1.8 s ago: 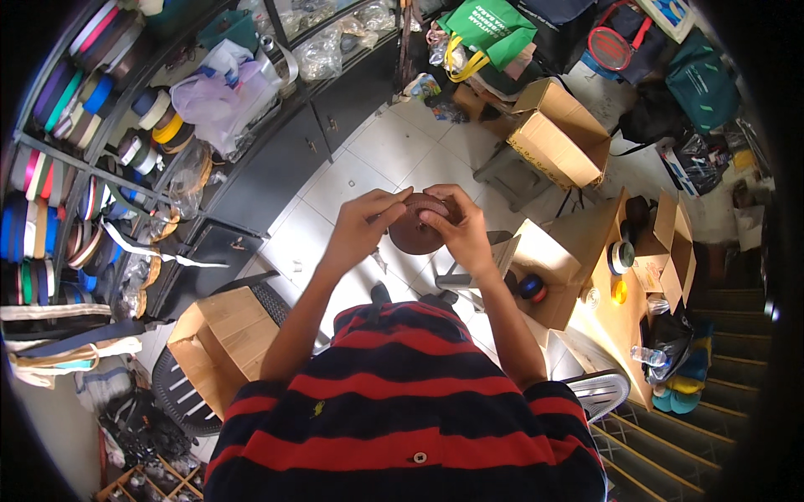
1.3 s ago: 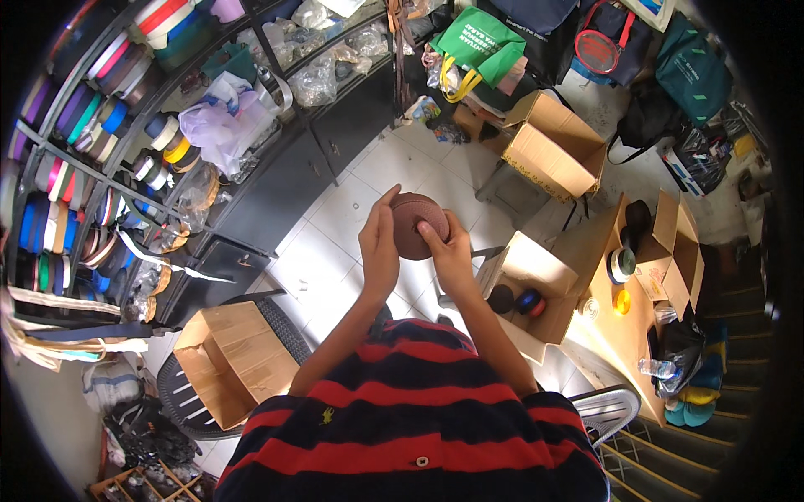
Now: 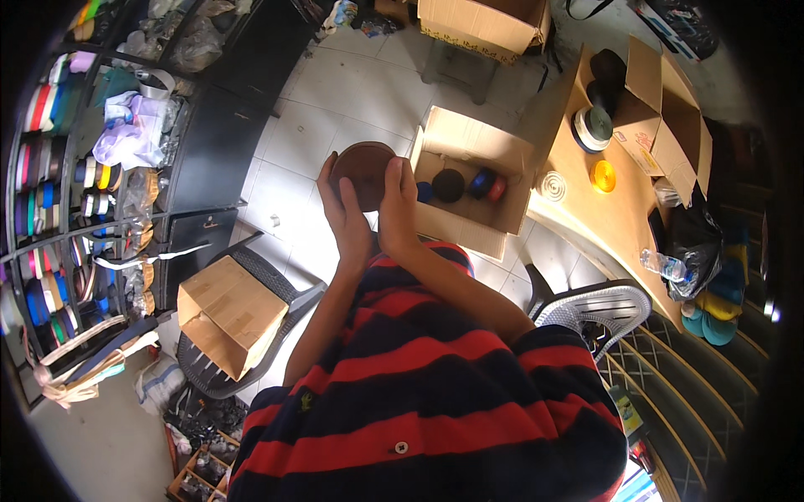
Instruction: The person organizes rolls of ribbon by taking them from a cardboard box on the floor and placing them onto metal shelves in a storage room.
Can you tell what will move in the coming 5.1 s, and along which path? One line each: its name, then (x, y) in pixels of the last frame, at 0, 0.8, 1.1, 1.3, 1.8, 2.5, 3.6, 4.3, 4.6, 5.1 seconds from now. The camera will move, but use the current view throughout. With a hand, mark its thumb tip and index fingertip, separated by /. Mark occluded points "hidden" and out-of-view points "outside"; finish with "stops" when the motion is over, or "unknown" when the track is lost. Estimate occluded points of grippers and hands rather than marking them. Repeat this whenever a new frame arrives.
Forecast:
brown ribbon roll: (364, 176) (364, 206) (383, 223) (391, 239) (386, 241) (391, 237) (385, 239) (285, 232) (225, 264) (177, 332)
bright blue ribbon roll: (423, 192) (423, 192) (423, 192) (423, 192) (423, 192) (423, 192) (429, 198) (403, 135) (254, 198) (122, 293)
black ribbon roll: (447, 186) (447, 186) (447, 186) (448, 186) (458, 199) (469, 219) hidden hidden hidden hidden
left hand: (342, 177)/(334, 155) (356, 205)/(345, 192) (383, 229)/(368, 209) (391, 247)/(378, 224) (386, 249)/(373, 228) (391, 246)/(378, 224) (386, 247)/(372, 227) (288, 233)/(270, 223) (225, 266)/(212, 257) (181, 337)/(175, 332)
right hand: (396, 159)/(377, 165) (408, 190)/(405, 193) (441, 197)/(450, 178) (445, 208)/(452, 174) (456, 219)/(461, 188) (455, 218)/(461, 213) (436, 209)/(434, 191) (424, 121)/(408, 126) (271, 168)/(261, 175) (126, 285)/(122, 271)

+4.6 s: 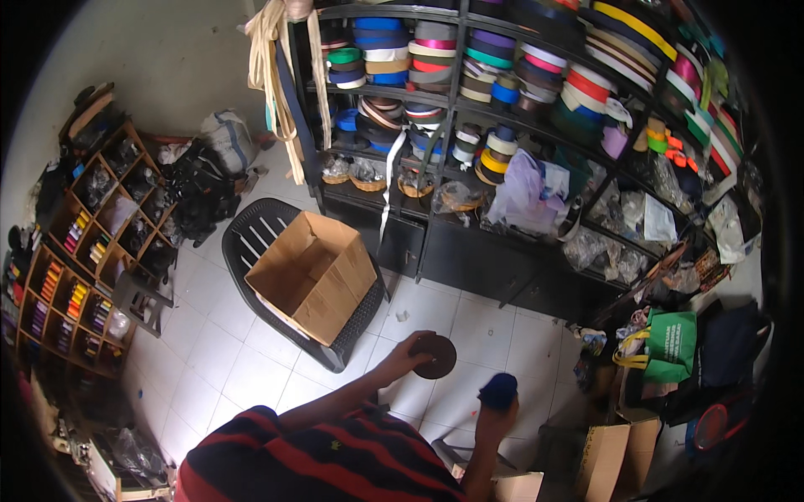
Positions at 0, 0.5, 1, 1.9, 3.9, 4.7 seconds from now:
brown ribbon roll: (433, 356) (340, 267) (326, 74) (335, 53) (340, 48) (340, 48)
bright blue ribbon roll: (499, 390) (414, 221) (385, 116) (337, 32) (316, 28) (336, 26)
left hand: (432, 357)/(434, 334) (337, 275)/(334, 256) (323, 79)/(319, 76) (342, 53)/(326, 51) (342, 56)/(337, 59) (349, 63)/(344, 61)
right hand: (519, 397)/(509, 383) (419, 227)/(429, 216) (387, 121)/(396, 111) (332, 36)/(343, 26) (319, 35)/(324, 26) (325, 27)/(343, 19)

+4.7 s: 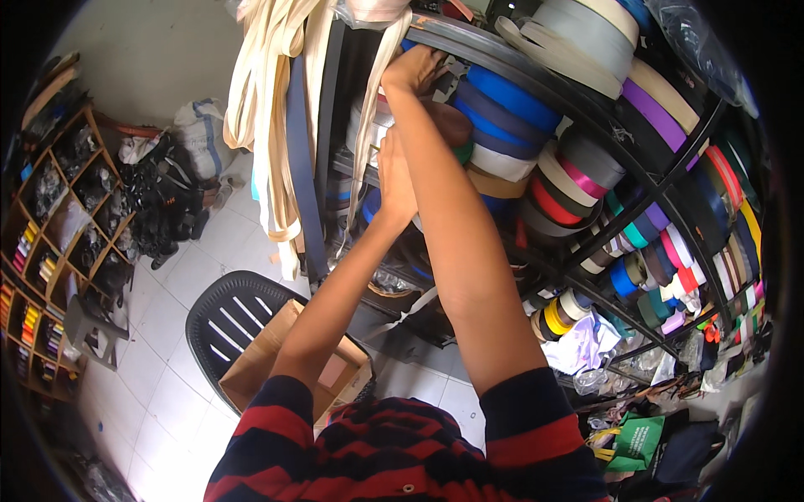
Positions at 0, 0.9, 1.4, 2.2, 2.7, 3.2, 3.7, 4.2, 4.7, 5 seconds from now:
left hand: (433, 147)/(423, 137) (422, 168)/(392, 131) (383, 261)/(390, 253) (717, 419)/(718, 377) outside outside outside outside outside outside
right hand: (393, 43)/(430, 39) (336, 191)/(366, 133) (452, 319)/(454, 299) (507, 492)/(507, 485) outside outside outside outside outside outside

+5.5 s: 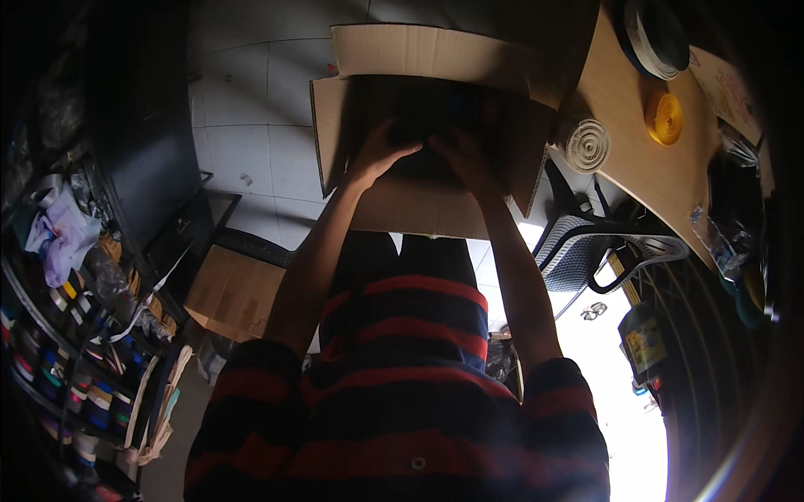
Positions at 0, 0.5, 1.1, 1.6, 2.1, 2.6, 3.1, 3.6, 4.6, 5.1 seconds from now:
black ribbon roll: (408, 136) (390, 134) (386, 133) (385, 129) (404, 145) (412, 155) (424, 155) (427, 156) (441, 161) (412, 160)
left hand: (421, 144)/(403, 121) (408, 140)/(383, 118) (404, 139)/(382, 118) (402, 132)/(380, 117) (394, 125)/(369, 115) (386, 137)/(388, 121) (426, 163)/(407, 127) (439, 183)/(411, 119) (457, 183)/(440, 118) (411, 141)/(399, 129)
right hand: (430, 140)/(436, 129) (463, 119)/(492, 96) (470, 122)/(490, 98) (467, 148)/(497, 136) (431, 142)/(450, 120) (399, 177)/(396, 153) (437, 143)/(439, 113) (455, 149)/(431, 138) (455, 143)/(441, 124) (447, 123)/(449, 112)

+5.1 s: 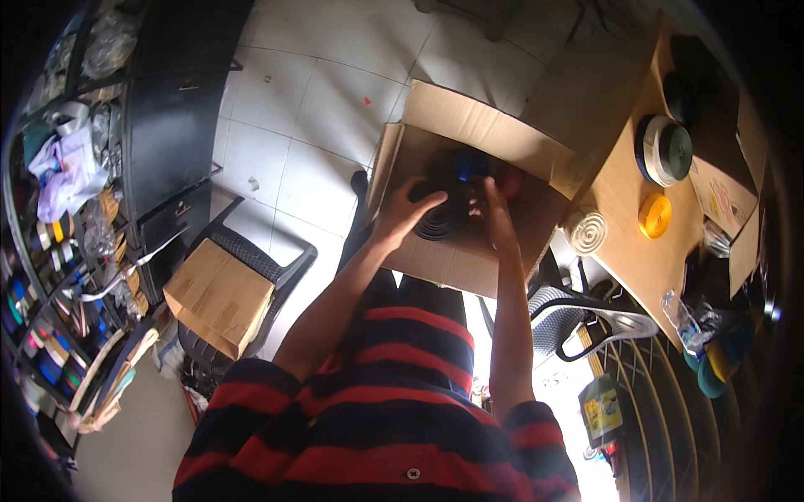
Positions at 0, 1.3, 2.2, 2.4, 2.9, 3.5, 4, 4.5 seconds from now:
black ribbon roll: (436, 213) (434, 206) (455, 205) (450, 200) (439, 207) hidden hidden hidden
left hand: (444, 197)/(433, 183) (435, 192)/(416, 175) (442, 162)/(437, 153) (443, 159)/(432, 146) (446, 167)/(435, 143) (451, 171)/(440, 153) (437, 182)/(419, 154) (437, 179)/(428, 143)
right hand: (475, 188)/(476, 177) (452, 186)/(464, 174) (447, 217)/(478, 181) (444, 214)/(474, 179) (444, 185)/(463, 176) (460, 194)/(459, 183) (455, 197)/(466, 182) (454, 186)/(482, 183)

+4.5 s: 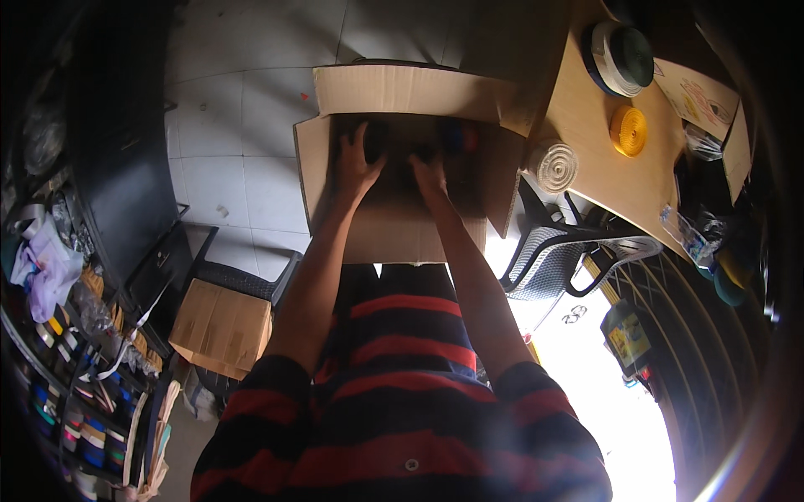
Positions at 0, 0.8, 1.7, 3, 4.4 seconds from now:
dark brown ribbon roll: (371, 141) (355, 135) (384, 131) (395, 138) hidden
dark blue ribbon roll: (452, 136) (452, 136) (452, 136) hidden (442, 158)
left hand: (386, 155)/(364, 122) (361, 149)/(340, 125) (396, 138)/(378, 114) (401, 141)/(383, 121) (376, 142)/(355, 134)
right hand: (406, 156)/(436, 144) (415, 156)/(433, 133) (413, 182)/(420, 165) (447, 150)/(455, 127) (429, 165)/(457, 137)

